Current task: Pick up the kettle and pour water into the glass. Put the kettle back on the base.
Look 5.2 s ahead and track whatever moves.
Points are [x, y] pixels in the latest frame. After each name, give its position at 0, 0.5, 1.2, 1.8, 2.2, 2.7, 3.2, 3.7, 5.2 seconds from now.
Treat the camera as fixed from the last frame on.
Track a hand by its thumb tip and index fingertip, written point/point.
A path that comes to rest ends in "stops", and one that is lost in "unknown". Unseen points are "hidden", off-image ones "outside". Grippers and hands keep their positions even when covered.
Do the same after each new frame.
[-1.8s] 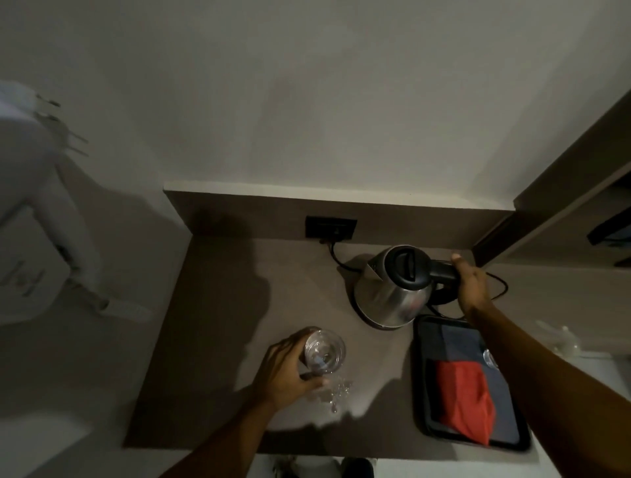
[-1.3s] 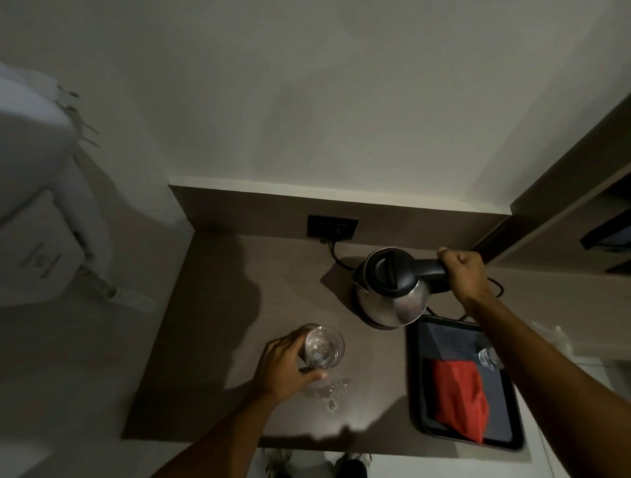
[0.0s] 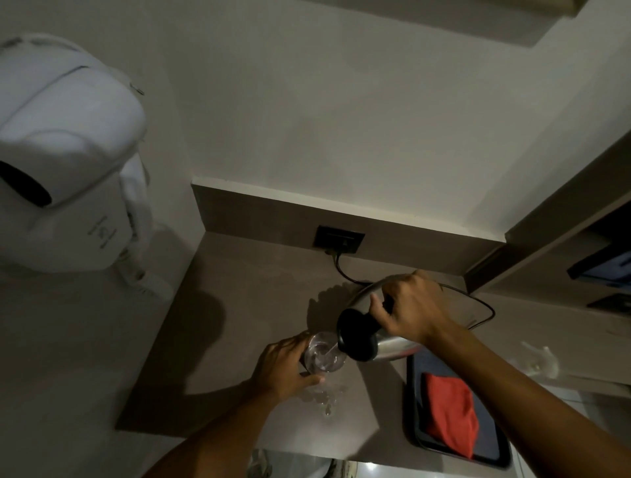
steel electric kettle: [383, 325] [389, 328] [396, 324] [405, 318] [406, 319] [393, 330] [410, 306] [399, 289] [400, 300]
red cloth: [453, 412] [453, 412] [453, 412] [453, 412] [453, 412] [453, 412] [453, 412] [453, 412] [448, 399]
right hand: [371, 291]/[394, 309] [366, 287]/[395, 307] [363, 279]/[398, 300] [368, 272]/[405, 290] [367, 272]/[405, 289] [388, 273]/[412, 298] [463, 271]/[458, 292] [461, 276]/[449, 287] [426, 402]/[448, 382]

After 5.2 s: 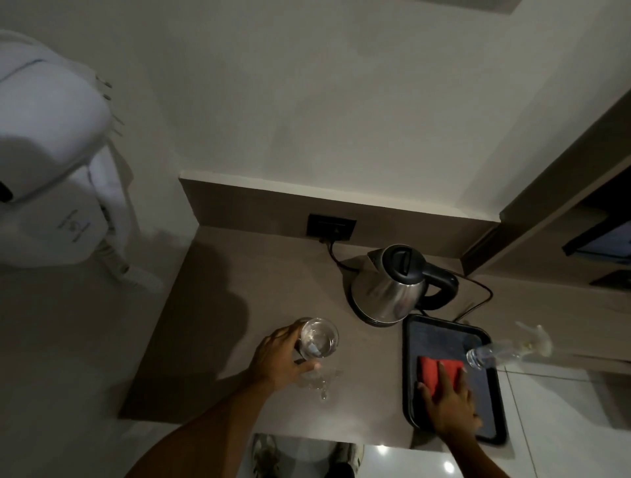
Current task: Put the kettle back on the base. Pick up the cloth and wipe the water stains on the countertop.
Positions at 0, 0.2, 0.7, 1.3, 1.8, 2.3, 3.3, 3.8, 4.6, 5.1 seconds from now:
red cloth: [442, 379] [442, 377] [385, 358] [353, 355] [325, 378] [290, 387] [299, 387] [349, 357] [274, 391] [392, 370]
left hand: [321, 368]/[311, 320] [319, 367]/[310, 321] [261, 358]/[240, 332] [231, 367]/[222, 333] [231, 365]/[219, 334] [230, 366]/[220, 332] [230, 365]/[221, 332] [230, 364]/[221, 332] [231, 363]/[223, 335] [233, 364]/[222, 337]
right hand: [420, 383]/[443, 363] [434, 390]/[442, 368] [378, 369]/[392, 346] [347, 367]/[366, 346] [319, 398]/[337, 379] [282, 422]/[297, 391] [294, 419]/[306, 387] [352, 377]/[363, 356] [270, 424]/[275, 393] [396, 388]/[404, 367]

